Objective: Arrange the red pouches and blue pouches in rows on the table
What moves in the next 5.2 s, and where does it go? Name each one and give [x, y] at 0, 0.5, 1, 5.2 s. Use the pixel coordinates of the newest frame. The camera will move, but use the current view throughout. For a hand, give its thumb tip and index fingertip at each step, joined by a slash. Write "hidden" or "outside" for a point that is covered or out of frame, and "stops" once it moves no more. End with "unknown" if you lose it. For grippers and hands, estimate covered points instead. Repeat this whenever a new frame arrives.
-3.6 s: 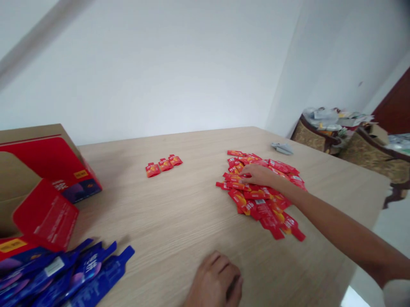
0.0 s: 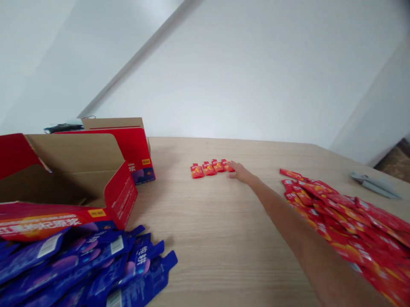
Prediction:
red pouch: hidden [307, 215] [300, 212] [236, 163]
right hand: [228, 175]/[225, 163] [324, 238]/[307, 223] [299, 220]/[304, 218] [246, 168]/[239, 163]

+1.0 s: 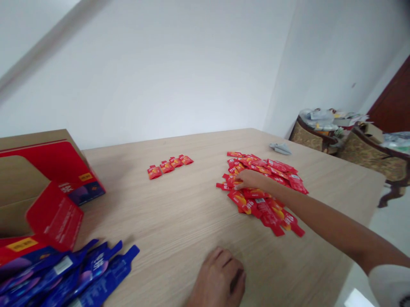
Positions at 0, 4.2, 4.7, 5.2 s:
red pouch: [234, 182] [190, 158] stops
right hand: [235, 187]/[239, 184] [199, 160]/[193, 157] unknown

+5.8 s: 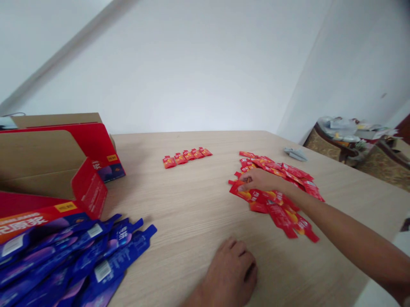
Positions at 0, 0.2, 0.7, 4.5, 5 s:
red pouch: [244, 191] [226, 190] [215, 150] stops
right hand: [238, 189]/[247, 189] [227, 180]/[233, 184] [229, 205]/[242, 214] [246, 188]/[242, 186] [241, 180]/[239, 179]

